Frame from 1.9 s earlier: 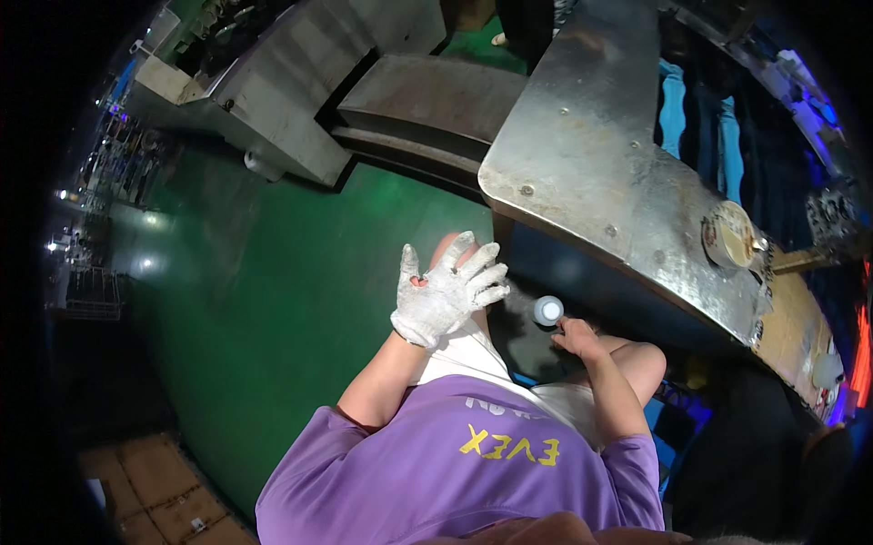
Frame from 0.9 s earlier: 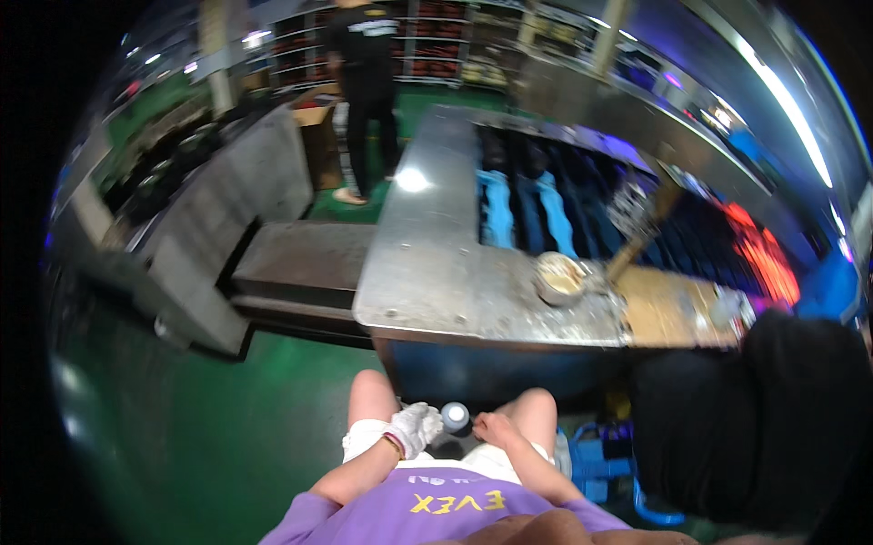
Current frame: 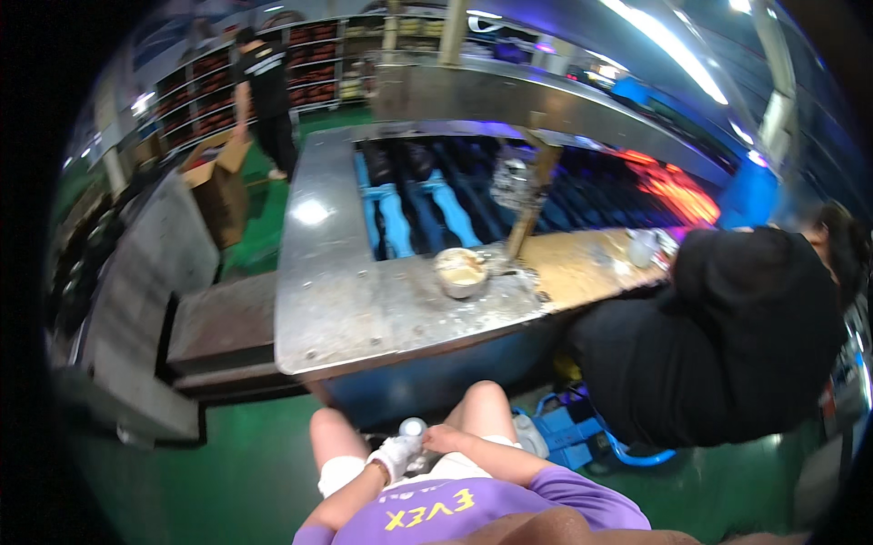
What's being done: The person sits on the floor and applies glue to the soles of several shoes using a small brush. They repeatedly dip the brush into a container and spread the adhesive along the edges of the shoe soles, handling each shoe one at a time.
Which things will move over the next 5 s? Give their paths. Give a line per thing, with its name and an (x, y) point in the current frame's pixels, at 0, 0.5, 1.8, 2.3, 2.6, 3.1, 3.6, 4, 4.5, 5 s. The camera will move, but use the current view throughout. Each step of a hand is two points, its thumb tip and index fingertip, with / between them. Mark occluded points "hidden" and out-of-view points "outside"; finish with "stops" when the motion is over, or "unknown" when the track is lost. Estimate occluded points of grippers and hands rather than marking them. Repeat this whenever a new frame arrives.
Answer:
left hand: (424, 442)/(425, 444) (414, 461)/(416, 459) (432, 463)/(430, 459) (432, 467)/(433, 461) (448, 459)/(452, 457) (404, 421)/(423, 429) (311, 407)/(359, 377) (303, 407)/(352, 373) (387, 433)/(394, 436) (393, 434)/(401, 437)
right hand: (422, 446)/(425, 444) (417, 453)/(416, 452) (417, 461)/(423, 456) (422, 463)/(418, 458) (431, 456)/(428, 448) (418, 433)/(423, 431) (422, 426)/(425, 431) (423, 439)/(428, 441) (418, 444)/(423, 445) (417, 444)/(422, 446)

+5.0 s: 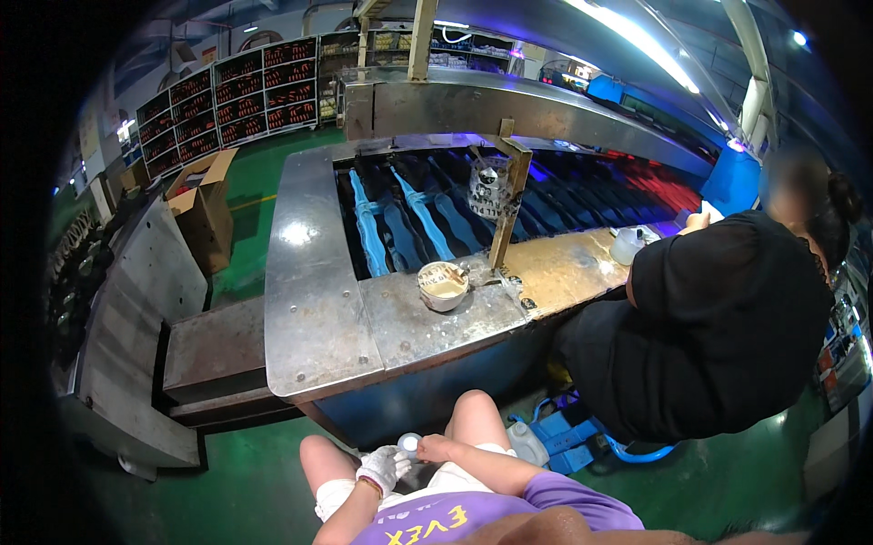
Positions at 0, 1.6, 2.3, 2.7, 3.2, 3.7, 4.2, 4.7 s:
left hand: (392, 447)/(400, 449) (420, 447)/(425, 454) (412, 449)/(415, 453) (409, 450)/(415, 451) (409, 449)/(415, 450) (406, 444)/(414, 449) (404, 450)/(412, 451) (397, 450)/(406, 450)

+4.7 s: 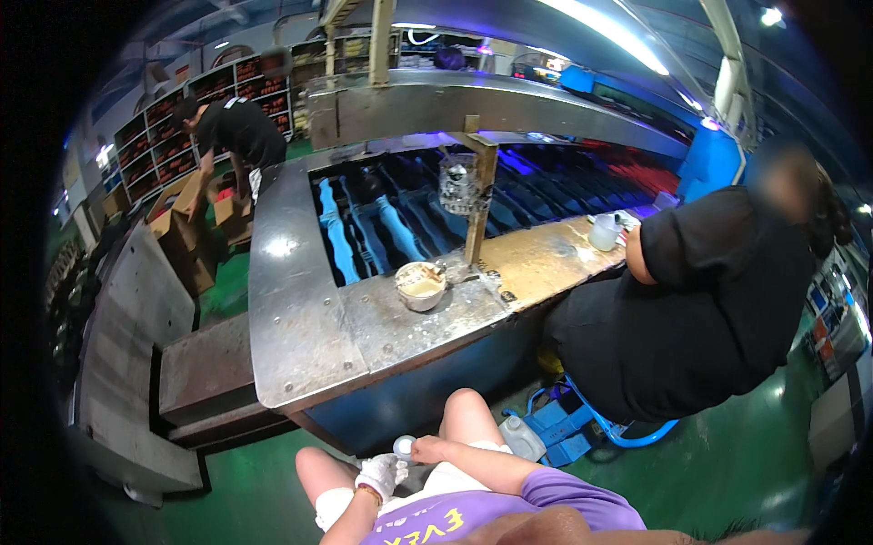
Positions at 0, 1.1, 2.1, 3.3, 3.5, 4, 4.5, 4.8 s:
right hand: (412, 459)/(415, 460) (413, 459)/(418, 457) (417, 456)/(421, 454) (420, 453)/(424, 453) (419, 453)/(424, 453) (420, 454)/(423, 453) (417, 456)/(423, 454) (407, 437)/(411, 441)

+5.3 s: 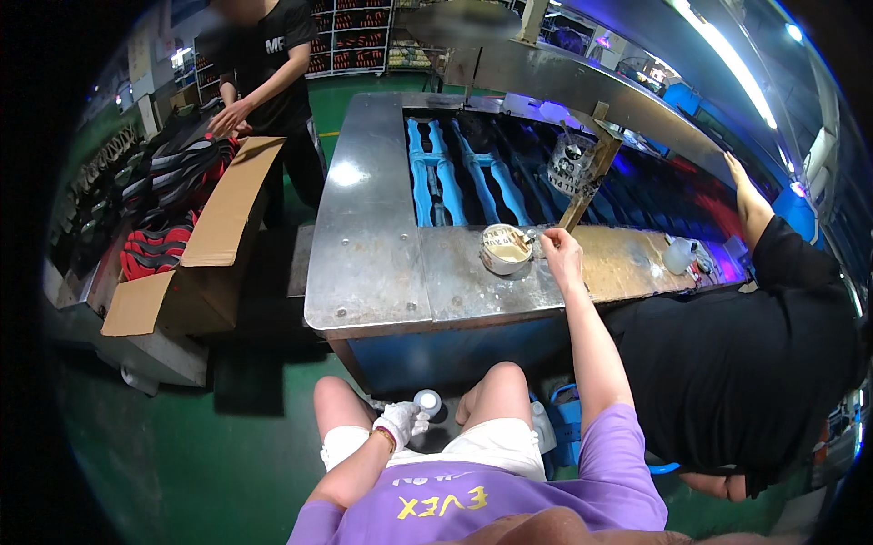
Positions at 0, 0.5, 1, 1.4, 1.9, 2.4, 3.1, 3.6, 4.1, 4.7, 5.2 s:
small glue brush: (527, 241) (523, 236) (513, 241) (507, 246) (515, 244) stops
left hand: (417, 406)/(423, 407) (412, 405)/(418, 407) (414, 407)/(420, 408) (413, 406)/(420, 407) (415, 406)/(421, 407) (417, 406)/(423, 407) (419, 406)/(425, 405) (419, 405)/(424, 406) (417, 406)/(423, 407) (415, 400)/(421, 407) (424, 384)/(425, 376)
right hand: (540, 237)/(544, 236) (527, 227)/(532, 229) (506, 243)/(512, 240) (503, 251)/(509, 247) (515, 236)/(522, 236) (519, 239)/(525, 237) stops

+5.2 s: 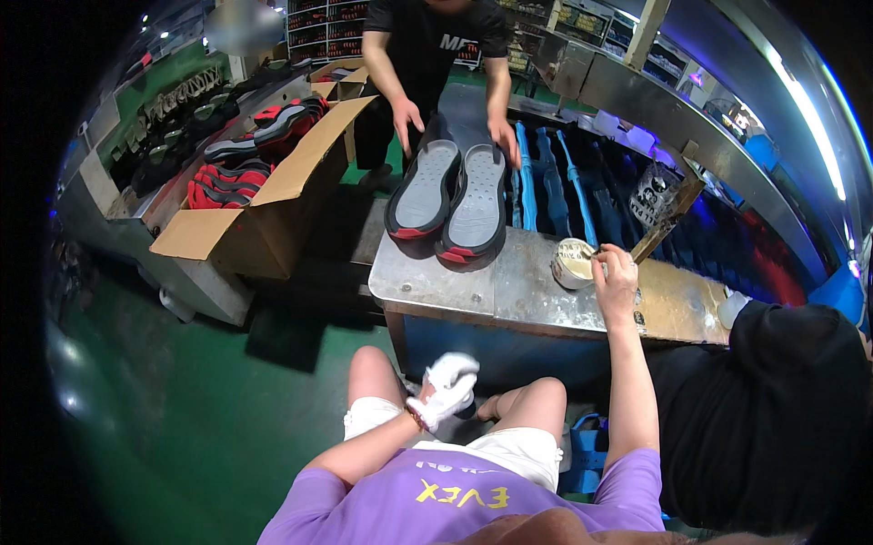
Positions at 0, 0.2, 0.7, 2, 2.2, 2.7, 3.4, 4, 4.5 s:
small glue brush: (591, 256) (593, 255) (591, 257) (565, 301) (516, 342) (476, 353) (479, 350) (488, 346) (472, 358)
black and gray shoe sole with red toe tab: (424, 188) (424, 188) (432, 188) (386, 219) (366, 235) (373, 245) (369, 261) stops
left hand: (468, 376)/(472, 368) (462, 303)/(463, 276) (466, 253)/(461, 245) (428, 307)/(394, 273) (424, 319)/(390, 293) (435, 336)/(400, 317) (427, 340)/(402, 325) (423, 342)/(391, 323) (427, 345)/(396, 322)
right hand: (596, 260)/(600, 259) (598, 258)/(603, 257) (594, 259)/(599, 257) (575, 304)/(582, 305) (526, 347)/(534, 345) (479, 366)/(487, 360) (485, 358)/(491, 355) (493, 355)/(500, 353) (478, 368)/(483, 362)

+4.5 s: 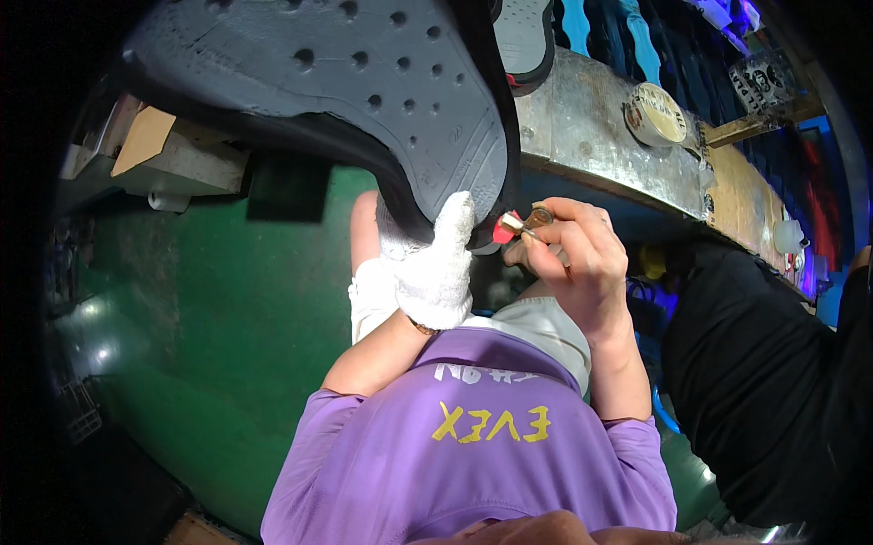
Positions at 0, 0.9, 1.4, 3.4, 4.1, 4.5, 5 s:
small glue brush: (525, 225) (536, 244) (553, 229) (544, 260) (535, 274) (549, 296) hidden
black and gray shoe sole with red toe tab: (366, 79) (373, 86) (378, 87) (373, 86) (390, 86) (424, 84) (699, 229)
left hand: (459, 200)/(411, 167) (459, 206)/(418, 178) (462, 208)/(426, 187) (475, 218)/(424, 183) (470, 218)/(439, 185) (498, 229)/(464, 186) (632, 279)/(639, 239)
right hand: (533, 239)/(542, 234) (538, 258)/(557, 252) (557, 243)/(574, 241) (544, 281)/(556, 278) (540, 296)/(551, 295) (552, 314)/(569, 310) (560, 264)/(564, 260)

